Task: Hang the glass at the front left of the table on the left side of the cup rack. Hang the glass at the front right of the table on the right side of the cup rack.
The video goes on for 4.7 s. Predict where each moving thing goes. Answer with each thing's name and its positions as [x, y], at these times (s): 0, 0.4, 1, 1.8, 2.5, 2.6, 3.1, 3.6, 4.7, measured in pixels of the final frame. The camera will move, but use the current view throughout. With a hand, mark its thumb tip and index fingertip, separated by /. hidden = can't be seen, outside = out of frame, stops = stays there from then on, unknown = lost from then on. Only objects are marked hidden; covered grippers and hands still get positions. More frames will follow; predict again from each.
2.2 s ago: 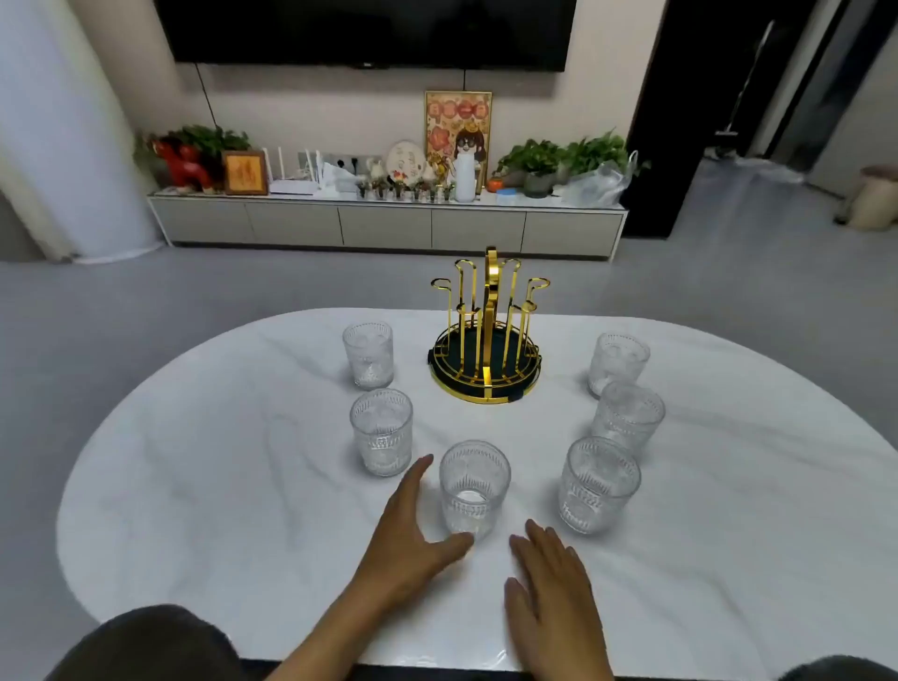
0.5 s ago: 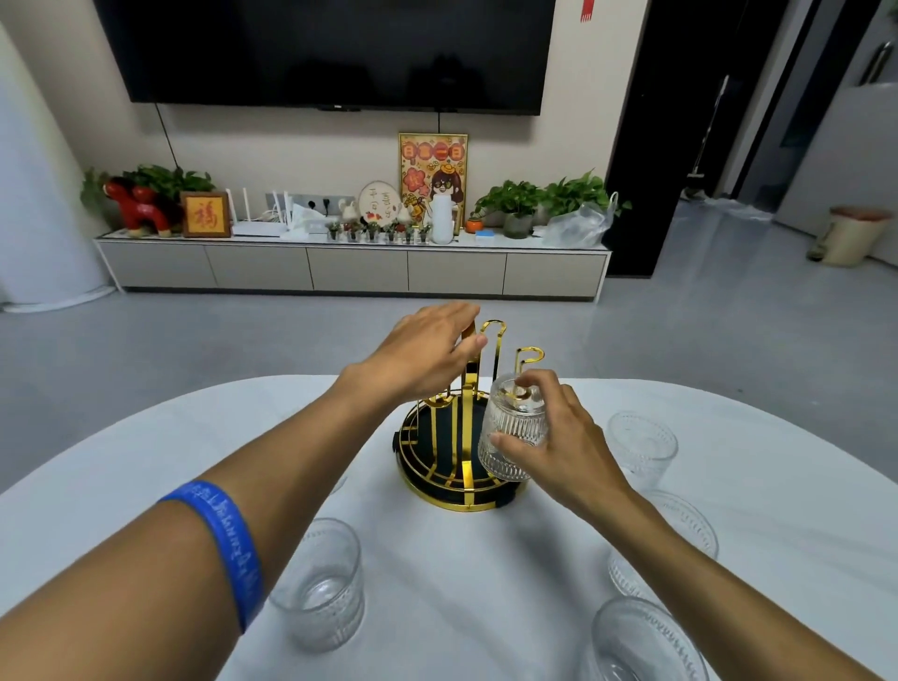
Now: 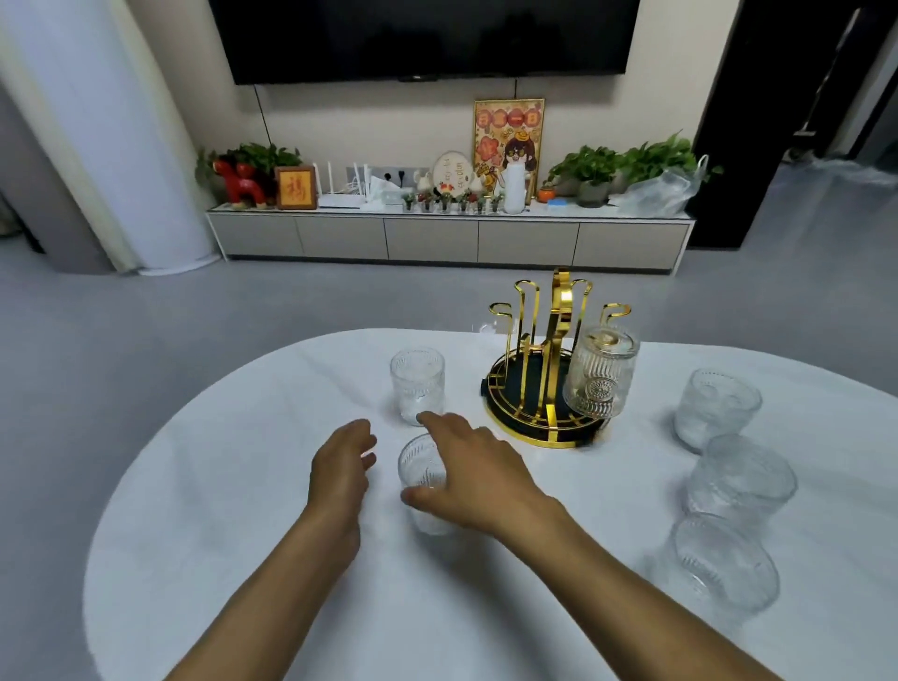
clear ribbed glass: [425, 482] [462, 409] [524, 327] [545, 390] [538, 375] stops
clear ribbed glass: [713, 573] [713, 573] [713, 573] [713, 573] [696, 529] [691, 481] [684, 361] [641, 294] [623, 343]
left hand: [366, 426]/[375, 420] [420, 396]/[440, 414] [551, 338]/[507, 284] [568, 409]/[528, 338] [749, 610]/[701, 459] [745, 550]/[682, 428] [691, 407]/[680, 302] [575, 286]/[570, 267] [573, 291]/[568, 269]
right hand: [405, 493]/[420, 416] [471, 421]/[496, 374] [571, 310]/[567, 292] [590, 321]/[583, 293] [680, 559]/[700, 447] [700, 495]/[723, 408] [740, 321]/[684, 337] [631, 280]/[646, 247] [621, 316]/[605, 305]

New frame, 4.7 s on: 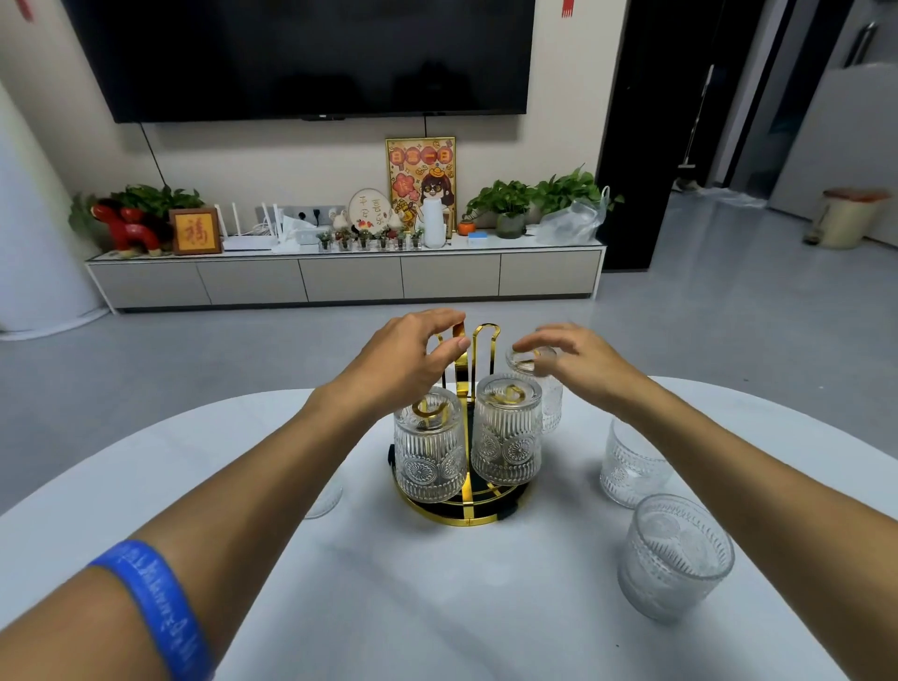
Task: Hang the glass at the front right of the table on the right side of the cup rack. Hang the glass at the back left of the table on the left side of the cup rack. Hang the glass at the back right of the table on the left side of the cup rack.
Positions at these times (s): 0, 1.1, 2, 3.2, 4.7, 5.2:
clear ribbed glass: [324, 498] [324, 498] [327, 330] [387, 403] stops
clear ribbed glass: [672, 557] [672, 557] [672, 557] [672, 557] [395, 290] [428, 349]
left hand: [466, 333]/[463, 307] [317, 509]/[248, 454] [332, 321]/[284, 286] [384, 408]/[366, 337] [414, 284]/[380, 250] [441, 357]/[420, 314]
right hand: [524, 358]/[507, 345] [292, 531]/[284, 478] [398, 302]/[428, 278] [597, 455]/[612, 419] [449, 325]/[454, 325] [452, 332]/[453, 318]

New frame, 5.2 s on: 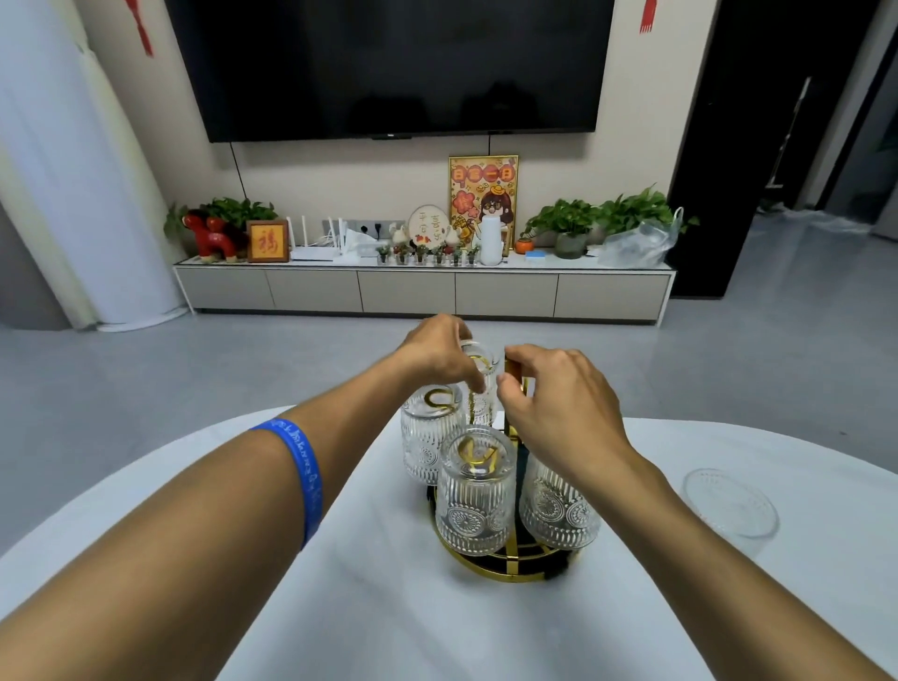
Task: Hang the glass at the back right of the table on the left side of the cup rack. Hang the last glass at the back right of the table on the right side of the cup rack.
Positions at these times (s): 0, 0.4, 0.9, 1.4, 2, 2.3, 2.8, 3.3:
clear ribbed glass: [728, 514] [728, 514] [728, 514] [725, 520] [551, 324] [538, 374] stops
left hand: [488, 388]/[468, 340] [509, 373]/[489, 320] [547, 386]/[547, 355] [518, 386]/[523, 350] stops
right hand: [502, 366]/[504, 350] [548, 373]/[547, 354] [743, 500]/[807, 442] [681, 537]/[727, 510] [530, 324]/[565, 273] [516, 381]/[535, 331] [535, 397]/[580, 341] [549, 390]/[592, 349]

